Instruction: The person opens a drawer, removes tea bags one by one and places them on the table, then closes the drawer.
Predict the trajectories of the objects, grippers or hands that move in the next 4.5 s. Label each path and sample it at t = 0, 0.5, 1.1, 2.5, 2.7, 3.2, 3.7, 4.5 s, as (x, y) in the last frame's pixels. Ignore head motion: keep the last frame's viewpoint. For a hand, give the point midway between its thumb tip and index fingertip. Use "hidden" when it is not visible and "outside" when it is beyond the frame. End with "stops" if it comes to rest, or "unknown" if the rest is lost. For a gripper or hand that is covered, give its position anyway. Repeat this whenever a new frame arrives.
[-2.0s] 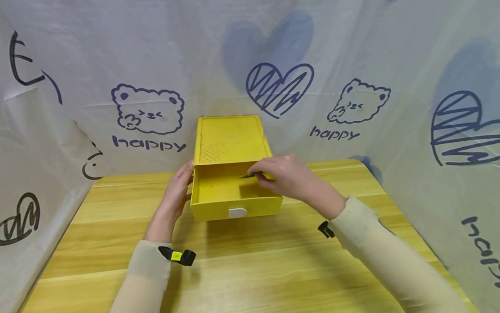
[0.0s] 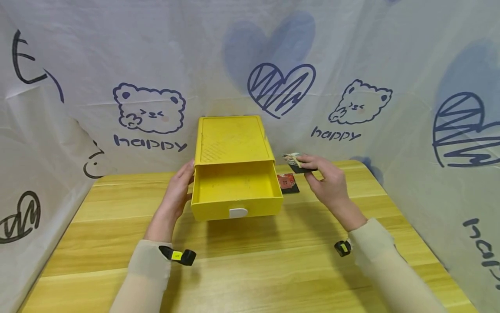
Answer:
black and pale green tea bag: (298, 163) (307, 165) (311, 172) (309, 188) (309, 187) (307, 184) stops
right hand: (299, 165) (306, 167) (310, 173) (308, 189) (306, 188) (304, 185) stops

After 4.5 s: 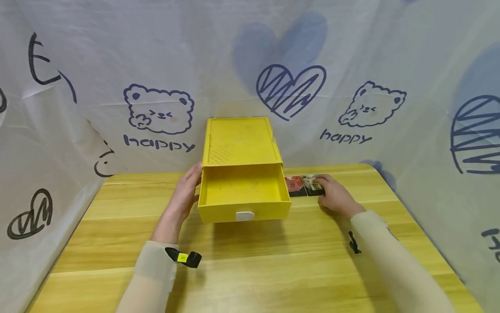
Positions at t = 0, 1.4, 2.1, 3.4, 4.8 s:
yellow drawer with white handle: (245, 204) (245, 204) (245, 204) (245, 204) (245, 194)
right hand: (313, 186) (297, 180) (278, 198) (237, 215) (236, 204)

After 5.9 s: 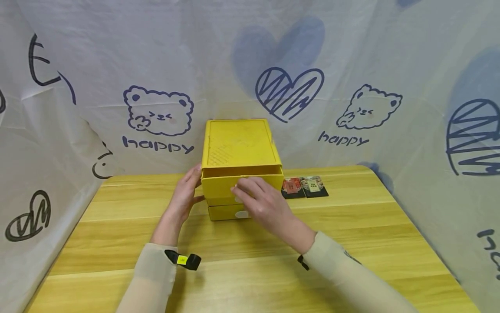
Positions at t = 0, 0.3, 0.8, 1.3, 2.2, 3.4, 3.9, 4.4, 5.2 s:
yellow drawer with white handle: (234, 200) (234, 200) (234, 200) (234, 200) (234, 200) (240, 197) (241, 198) (242, 203) (242, 213)
right hand: (235, 189) (236, 186) (235, 182) (235, 179) (238, 190) (238, 196) (238, 198) (239, 205) (240, 217)

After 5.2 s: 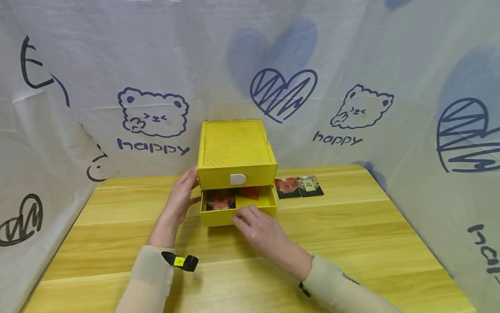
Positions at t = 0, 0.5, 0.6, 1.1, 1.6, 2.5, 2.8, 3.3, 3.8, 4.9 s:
black and pinkish-red tea bag: (220, 203) (220, 203) (220, 203) (220, 203) (220, 203) (220, 203) (220, 203) (220, 203) (215, 216) (213, 217)
yellow drawer with white handle: (238, 213) (239, 220) (239, 221) (239, 228) stops
right hand: (237, 217) (237, 225) (237, 227) (237, 235) (237, 238) (232, 224) (228, 212) (223, 215) (219, 219) (219, 222)

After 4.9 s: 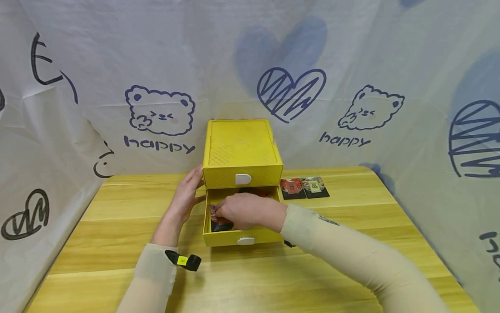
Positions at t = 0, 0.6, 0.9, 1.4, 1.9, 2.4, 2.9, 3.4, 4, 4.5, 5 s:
black and pinkish-red tea bag: (220, 219) (220, 217) (221, 214) (223, 214) (227, 207) (243, 198) (267, 184) (298, 179) (302, 190) (298, 206) (298, 214)
right hand: (223, 221) (220, 217) (220, 212) (224, 210) (230, 204) (241, 196) (268, 184) (299, 178) (304, 192) (300, 204) (298, 211)

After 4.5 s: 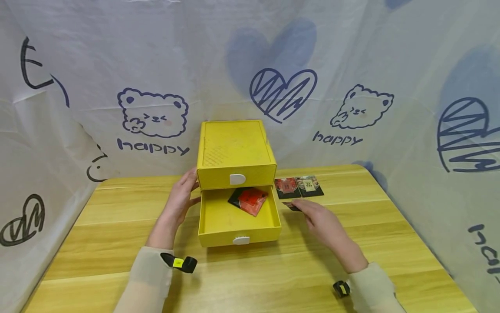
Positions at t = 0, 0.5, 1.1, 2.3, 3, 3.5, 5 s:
right hand: (295, 203) (292, 210) (290, 211) (288, 211) (289, 212) (293, 195) (247, 205)

